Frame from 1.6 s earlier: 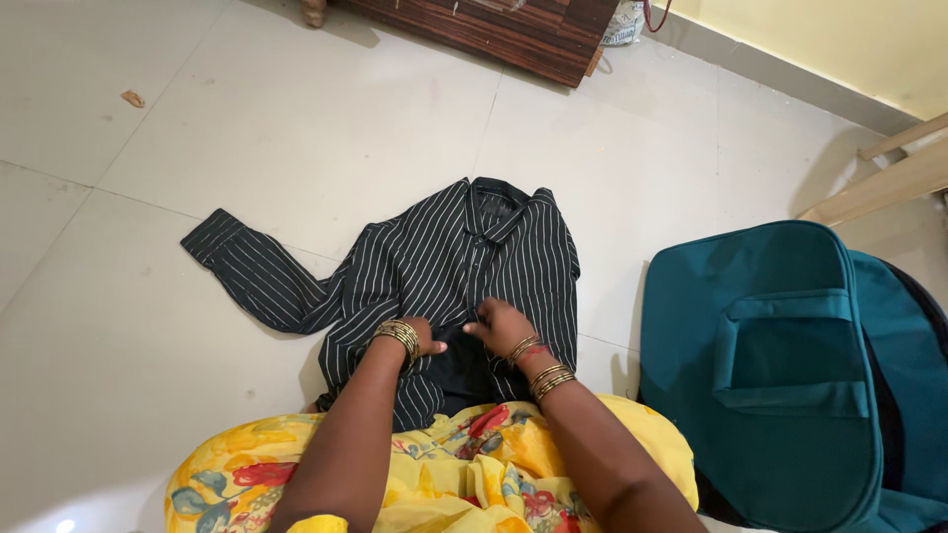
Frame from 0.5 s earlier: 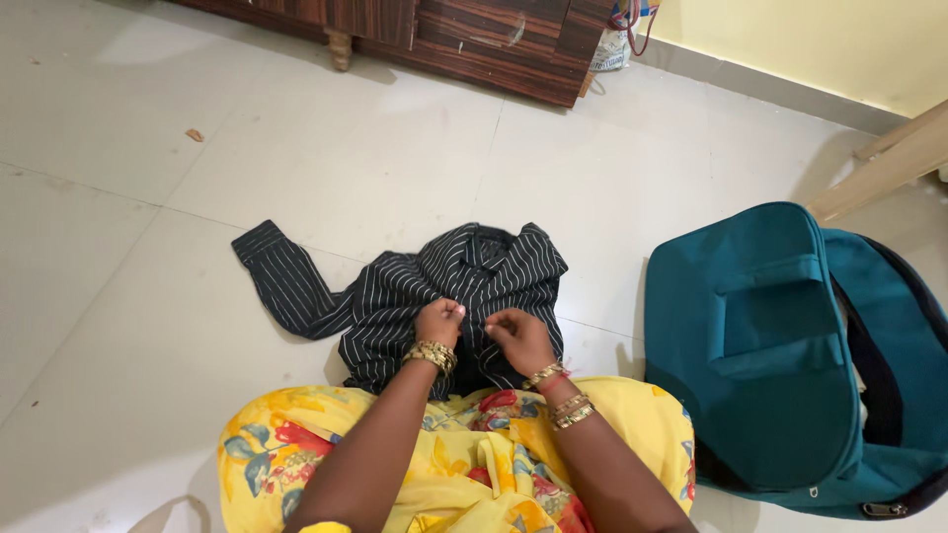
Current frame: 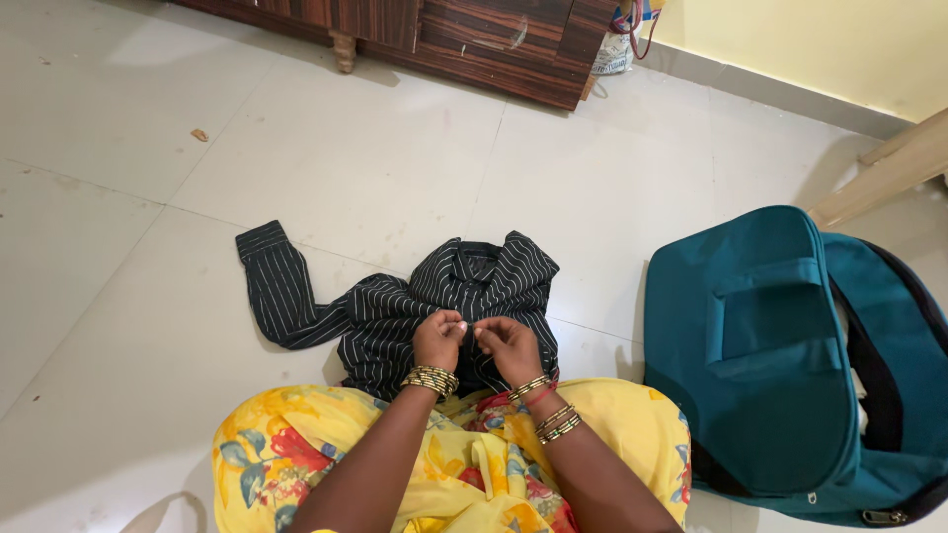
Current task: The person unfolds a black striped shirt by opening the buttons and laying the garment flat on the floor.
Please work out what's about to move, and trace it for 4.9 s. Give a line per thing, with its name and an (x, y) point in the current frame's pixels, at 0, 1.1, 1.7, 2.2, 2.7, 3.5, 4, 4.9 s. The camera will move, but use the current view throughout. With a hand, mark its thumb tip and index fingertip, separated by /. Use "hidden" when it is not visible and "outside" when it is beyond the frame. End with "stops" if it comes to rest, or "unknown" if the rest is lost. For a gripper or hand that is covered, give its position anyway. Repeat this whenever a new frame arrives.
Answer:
left hand: (465, 324)/(462, 319) (469, 324)/(462, 327) (470, 332)/(464, 332) (481, 333)/(474, 335) (476, 326)/(469, 335) (482, 329)/(480, 330) (479, 331)/(472, 335) (504, 352)/(500, 351)
right hand: (478, 332)/(475, 329) (478, 327)/(477, 327) (476, 333)/(477, 332) (496, 328)/(502, 315) (481, 353)/(485, 326) (492, 330)/(495, 326) (487, 332)/(491, 331) (518, 313)/(512, 295)

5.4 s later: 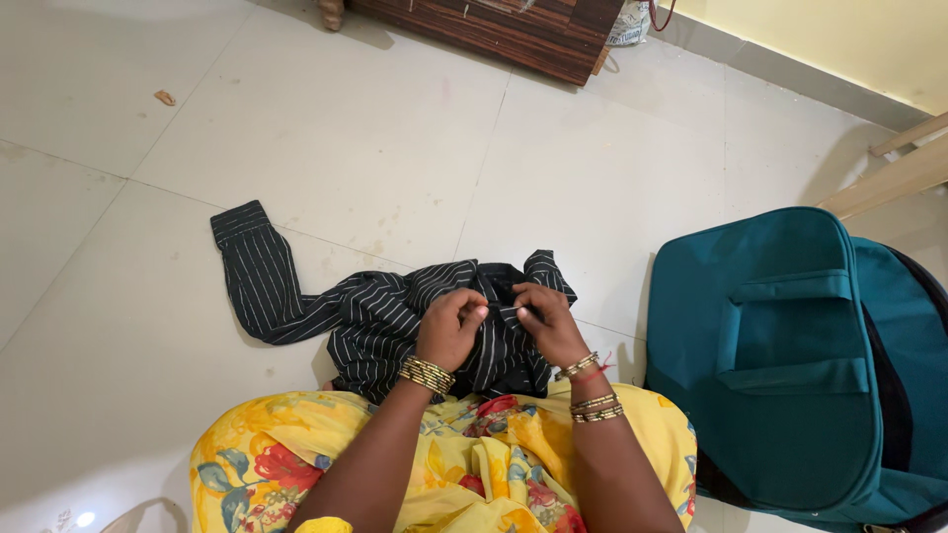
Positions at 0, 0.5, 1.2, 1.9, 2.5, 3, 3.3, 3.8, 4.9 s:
black striped shirt: (427, 315) (424, 316) (416, 317) (420, 318) (422, 317) (421, 314) (422, 316) (455, 325) (456, 313)
left hand: (491, 317)/(486, 312) (495, 319)/(491, 308) (476, 310)/(469, 290) (484, 315)/(477, 298) (487, 320)/(480, 313) (482, 320)/(472, 307) (486, 319)/(473, 305) (452, 304)/(435, 277) (407, 271)/(405, 254)
right hand: (520, 315)/(518, 308) (519, 318)/(515, 314) (495, 324)/(498, 322) (494, 325)/(493, 326) (492, 326)/(497, 329) (489, 328)/(491, 327) (488, 334)/(490, 327) (554, 326)/(551, 323) (548, 304)/(549, 267)

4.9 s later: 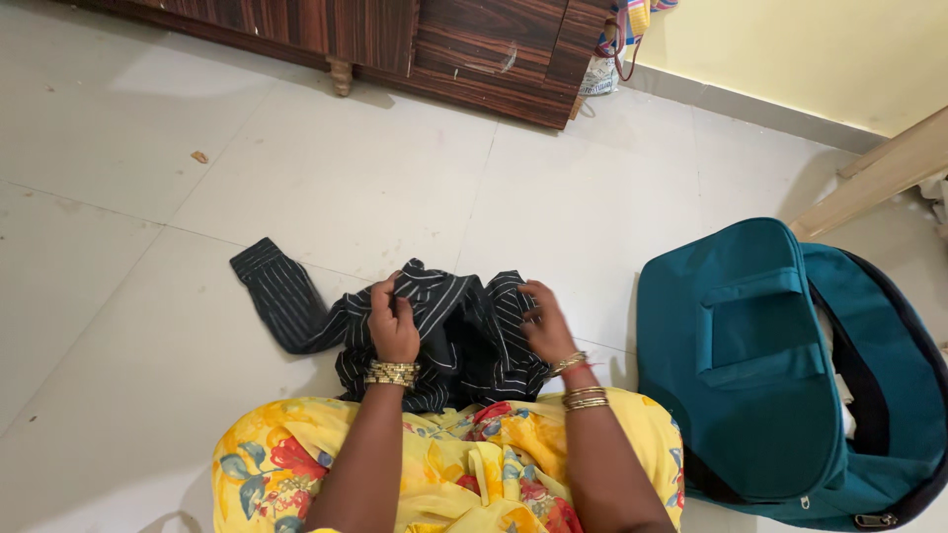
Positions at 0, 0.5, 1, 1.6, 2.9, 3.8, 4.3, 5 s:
black striped shirt: (444, 332) (445, 310) (657, 201) (643, 240) (450, 265) (450, 273) (448, 276) (453, 294)
left hand: (400, 296)/(398, 282) (325, 249)/(318, 233) (491, 255)/(481, 205) (430, 238)/(437, 240) (450, 373)/(445, 335) (374, 307)/(340, 313) (398, 280)/(382, 279) (425, 353)/(424, 343)
right hand: (528, 321)/(525, 287) (589, 237)/(586, 209) outside outside (504, 373)/(491, 341) (482, 364)/(473, 332) (485, 339)/(491, 327) (516, 390)/(510, 383)

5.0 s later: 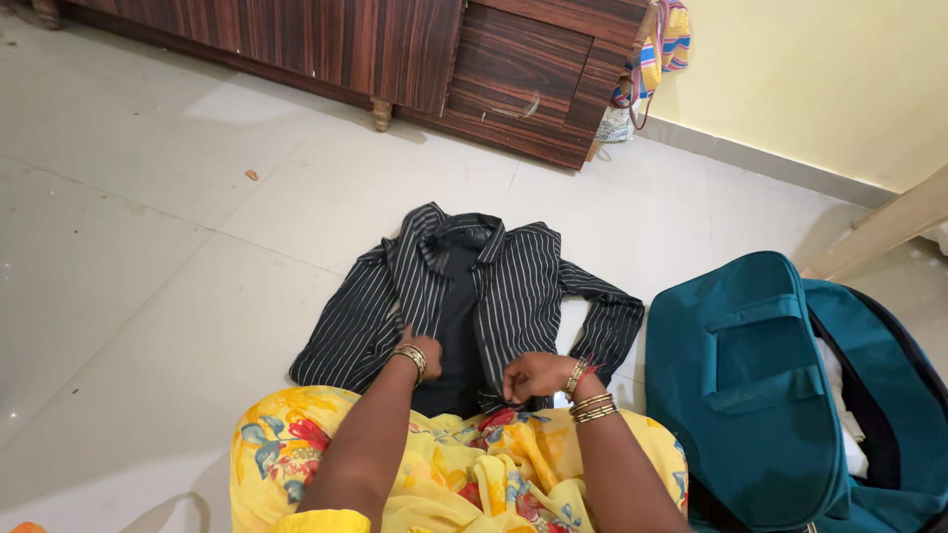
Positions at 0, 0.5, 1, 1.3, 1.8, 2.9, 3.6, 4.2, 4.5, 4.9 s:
black striped shirt: (462, 308) (463, 312) (460, 313) (459, 311) (458, 316) (454, 322) (457, 330) (459, 331) stops
left hand: (433, 362)/(433, 354) (441, 369)/(443, 334) (448, 348)/(437, 338) (445, 344)/(442, 334) (443, 334)/(444, 323) (446, 352)/(444, 324) (448, 335)/(444, 333) (448, 329)/(444, 327) (454, 310)/(448, 309) (467, 352)/(462, 350)
right hand: (515, 399)/(509, 393) (477, 404)/(467, 375) (470, 380)/(462, 339) (469, 375)/(463, 336) (474, 345)/(481, 326) (484, 371)/(470, 352) (468, 335)/(473, 325) (477, 329)/(481, 330) (493, 315)/(495, 317) (500, 354)/(502, 357)

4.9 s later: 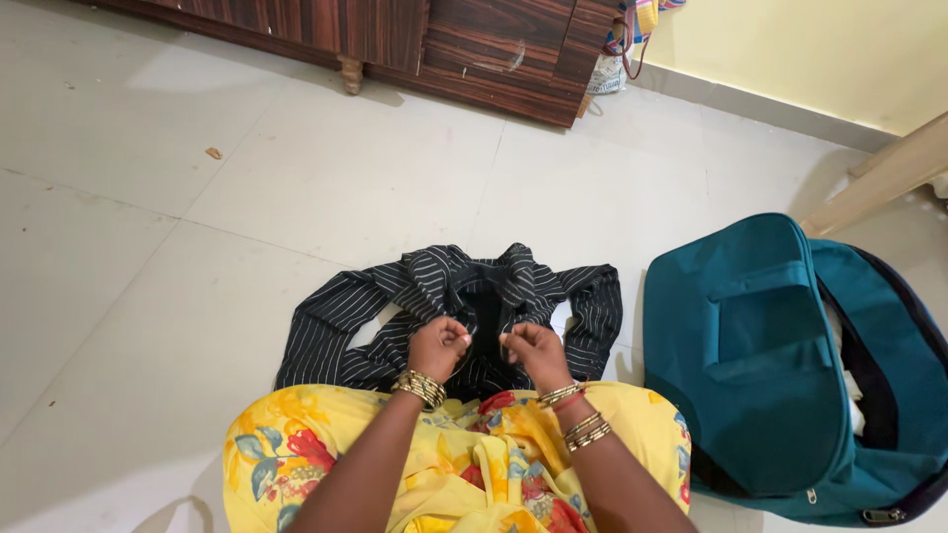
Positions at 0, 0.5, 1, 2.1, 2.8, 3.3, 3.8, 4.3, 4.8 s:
right hand: (504, 336)/(506, 339) (490, 346)/(493, 348) (492, 346)/(493, 348) (491, 350)/(492, 351) (491, 352)/(490, 349) (484, 353)/(490, 346) (477, 355)/(482, 348) (484, 349)/(483, 346) (473, 358)/(483, 341)

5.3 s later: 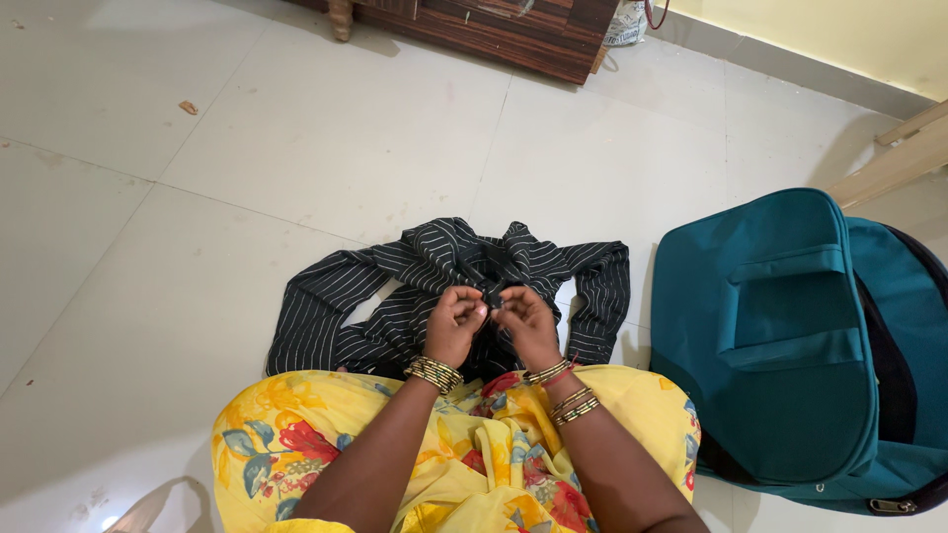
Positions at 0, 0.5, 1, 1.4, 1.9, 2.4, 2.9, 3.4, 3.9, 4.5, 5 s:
left hand: (485, 309)/(478, 296) (502, 323)/(489, 321) (467, 294)/(476, 305) (486, 314)/(484, 309) (488, 312)/(486, 305) (490, 318)/(488, 304) (491, 318)/(490, 306) (489, 319)/(487, 309) (489, 314)/(484, 307) (481, 313)/(474, 297) (481, 314)/(471, 293)
right hand: (497, 312)/(502, 297) (513, 297)/(519, 282) (481, 327)/(491, 304) (499, 316)/(496, 309) (501, 313)/(498, 310) (499, 317)/(499, 309) (505, 315)/(499, 310) (504, 315)/(497, 312) (492, 322)/(495, 314) (489, 324)/(492, 316) (498, 318)/(494, 316)

